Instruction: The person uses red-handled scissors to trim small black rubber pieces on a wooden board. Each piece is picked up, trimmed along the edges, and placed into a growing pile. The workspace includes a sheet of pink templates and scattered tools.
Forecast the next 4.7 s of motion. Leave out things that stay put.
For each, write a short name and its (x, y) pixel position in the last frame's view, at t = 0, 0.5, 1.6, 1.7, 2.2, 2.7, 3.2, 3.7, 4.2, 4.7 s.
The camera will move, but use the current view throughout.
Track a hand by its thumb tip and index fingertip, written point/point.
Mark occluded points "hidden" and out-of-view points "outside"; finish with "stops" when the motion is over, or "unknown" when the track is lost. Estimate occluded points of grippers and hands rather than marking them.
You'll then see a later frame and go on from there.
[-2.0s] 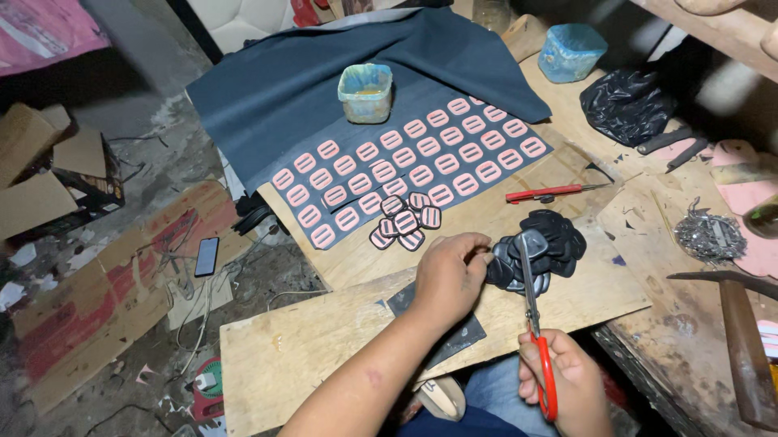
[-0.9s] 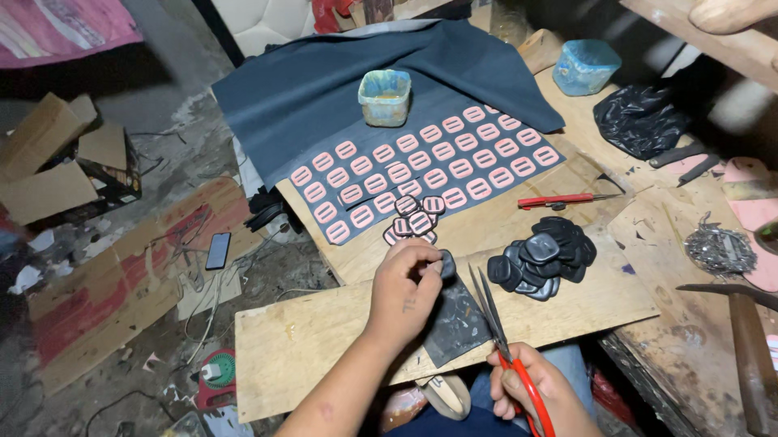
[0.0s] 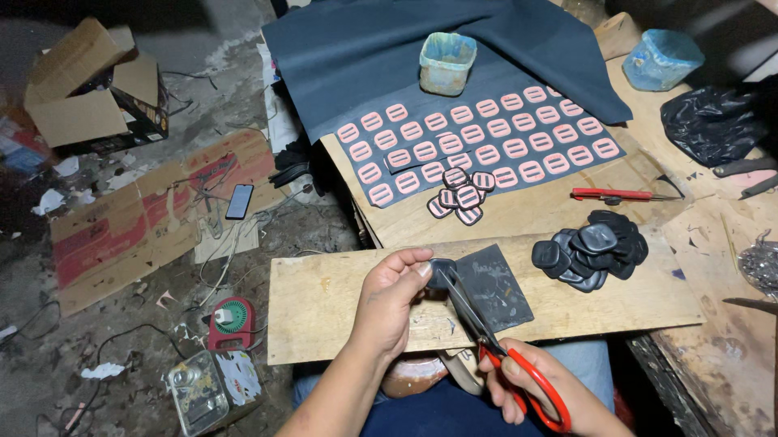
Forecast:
left hand: (427, 270)/(432, 256) (429, 273)/(437, 265) (432, 277)/(433, 272) (425, 268)/(431, 273) (420, 259)/(435, 272) (424, 265)/(433, 282) (432, 275)/(430, 267) (425, 269)/(430, 271) stops
right hand: (506, 362)/(486, 370) (492, 370)/(488, 375) (500, 367)/(482, 374) (497, 367)/(478, 376) (496, 358)/(480, 370) (487, 370)/(493, 381) (497, 366)/(481, 372) (496, 362)/(481, 373) (490, 363)/(479, 372) (485, 363)/(484, 374)

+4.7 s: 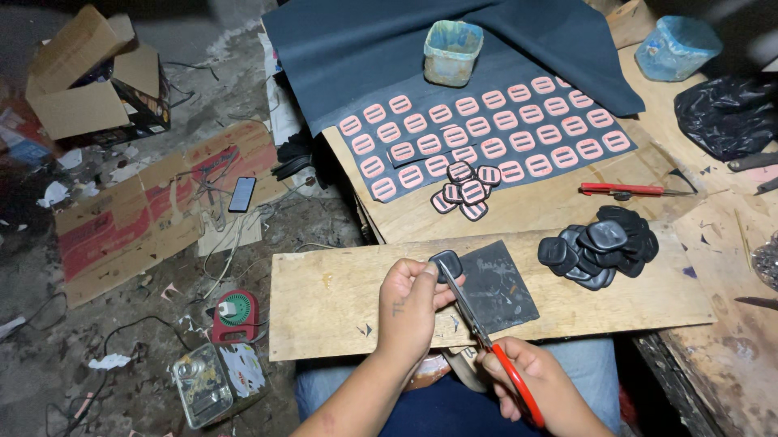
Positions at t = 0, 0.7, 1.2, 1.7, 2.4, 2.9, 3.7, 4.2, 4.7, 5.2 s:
red-handled scissors: (484, 339) (484, 338) (491, 342) (489, 345) (488, 346) (492, 346) (489, 348) (497, 344) (591, 263) (582, 289)
small black rounded piece with pink backing: (446, 266) (446, 265) (439, 265) (442, 274) (442, 276) (444, 266) (441, 280) (435, 271) (557, 286) (560, 274)
left hand: (429, 265)/(434, 271) (430, 265)/(435, 270) (426, 264)/(433, 266) (427, 267)/(433, 276) (428, 269)/(433, 275) (438, 276)/(434, 262) (427, 263)/(441, 276) (423, 258)/(431, 269) (492, 256)/(495, 244) (465, 202)/(469, 186)
right hand: (489, 360)/(487, 370) (489, 362)/(482, 366) (501, 361)/(486, 368) (499, 366)/(486, 371) (491, 370)/(495, 380) (501, 365)/(484, 370) (494, 370)/(495, 380) (493, 374)/(502, 366) (561, 293)/(581, 277) (557, 322)/(576, 298)

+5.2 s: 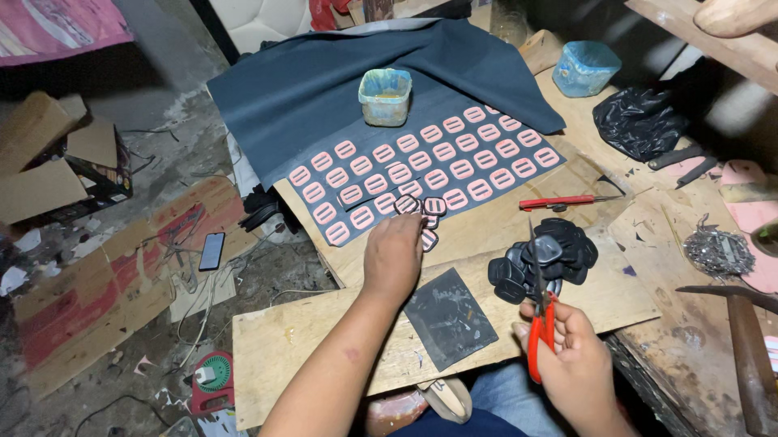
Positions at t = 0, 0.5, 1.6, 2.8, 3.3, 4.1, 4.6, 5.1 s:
red-handled scissors: (540, 299) (466, 358) (462, 364) stops
small black rounded piece with pink backing: (419, 222) (404, 293) (407, 295) (407, 298) (400, 303) (402, 306) (402, 302) (394, 299)
left hand: (418, 231)/(420, 215) (397, 286)/(390, 278) (396, 294)/(394, 287) (399, 301)/(394, 297) (389, 298)/(390, 290) (391, 300)/(396, 291) (392, 299)/(393, 285) (394, 304)/(397, 282)
right hand: (522, 334)/(536, 308) (484, 380)/(459, 380) (473, 382)/(459, 384) (469, 384)/(475, 400) (470, 381)/(461, 393) (466, 388)/(469, 396) (465, 389)/(472, 398) (470, 385)/(466, 393)

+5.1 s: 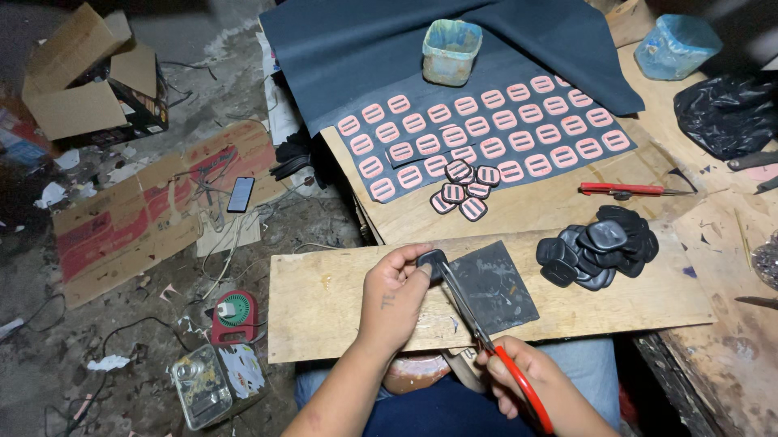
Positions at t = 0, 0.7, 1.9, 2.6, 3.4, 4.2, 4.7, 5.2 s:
small black rounded piece with pink backing: (432, 266) (435, 271) (434, 273) (442, 268) (440, 273) (439, 262) (442, 266) (448, 267)
left hand: (429, 271)/(434, 250) (433, 275)/(435, 259) (432, 274)/(436, 262) (434, 271)/(436, 258) (424, 256)/(436, 270) (435, 268)/(434, 258) (427, 261)/(437, 268) (436, 265)/(443, 272)
right hand: (491, 361)/(484, 368) (481, 375)/(484, 362) (487, 371)/(493, 355) (495, 372)/(488, 369) (494, 368)/(490, 373) (503, 364)/(485, 366) (498, 361)/(484, 370) (498, 356)/(483, 364)

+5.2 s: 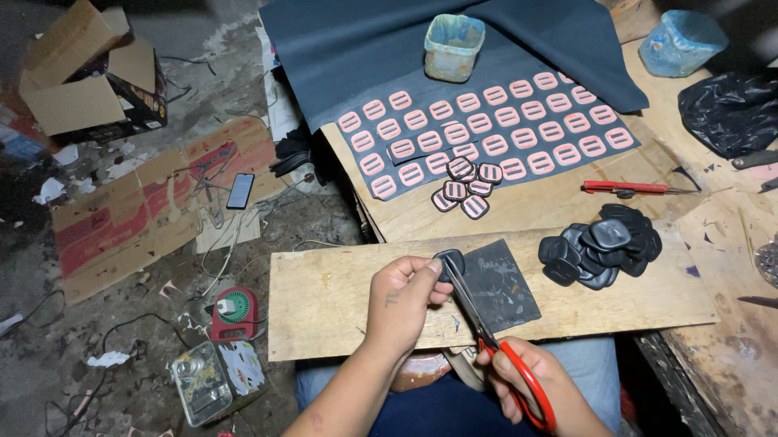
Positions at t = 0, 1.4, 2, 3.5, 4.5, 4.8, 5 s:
red-handled scissors: (487, 339) (487, 344) (486, 343) (483, 341) (531, 320) (525, 322) (501, 329)
small black rounded piece with pink backing: (449, 266) (442, 264) (440, 271) (433, 260) (560, 271) stops
small black rounded piece with pink backing: (475, 206) (475, 206) (475, 206) (475, 206) (471, 207) (466, 207) (460, 242)
left hand: (436, 264)/(443, 271) (435, 269)/(431, 256) (424, 259)/(435, 268) (419, 251)/(428, 260) (479, 224)/(464, 206) (466, 210)/(464, 198) (451, 238)/(449, 227)
right hand: (498, 355)/(483, 363) (495, 364)/(478, 366) (495, 361)/(480, 368) (488, 373)/(489, 370) (525, 344)/(514, 336) (519, 343)/(510, 343) (508, 351)/(488, 349)

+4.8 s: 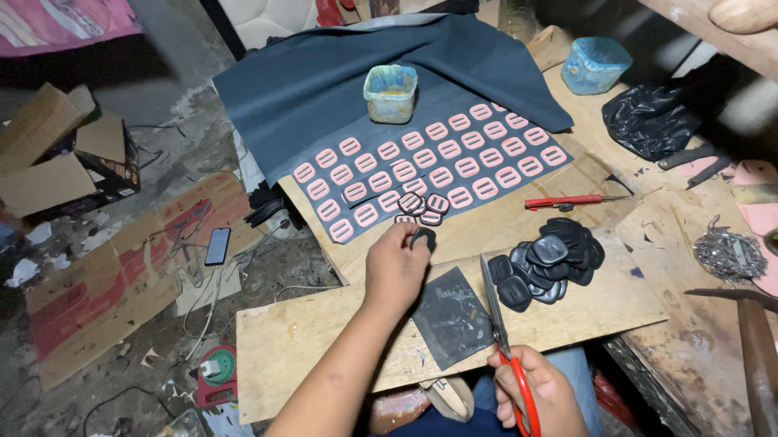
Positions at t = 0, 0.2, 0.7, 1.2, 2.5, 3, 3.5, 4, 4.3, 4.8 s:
red-handled scissors: (502, 341) (479, 352) (471, 359) (466, 363) stops
small black rounded piece with pink backing: (423, 239) (422, 273) (416, 294) (411, 287) (413, 291) (410, 298) (411, 298) (396, 287) (398, 291) (406, 296)
left hand: (425, 241)/(423, 229) (414, 270)/(412, 258) (404, 290)/(406, 292) (399, 286)/(403, 288) (404, 293)/(409, 296) (398, 292)/(407, 293) (397, 293)/(408, 294) (394, 294)/(390, 272) (399, 295)/(397, 277) (408, 303)/(404, 285)
right hand: (498, 364)/(491, 365) (487, 374)/(470, 375) (482, 375)/(463, 381) (475, 379)/(463, 386) (473, 377)/(474, 394) (473, 382)/(463, 391) (466, 385)/(467, 395) (473, 385)/(465, 389) (468, 388)/(467, 391) (462, 392)/(468, 376)

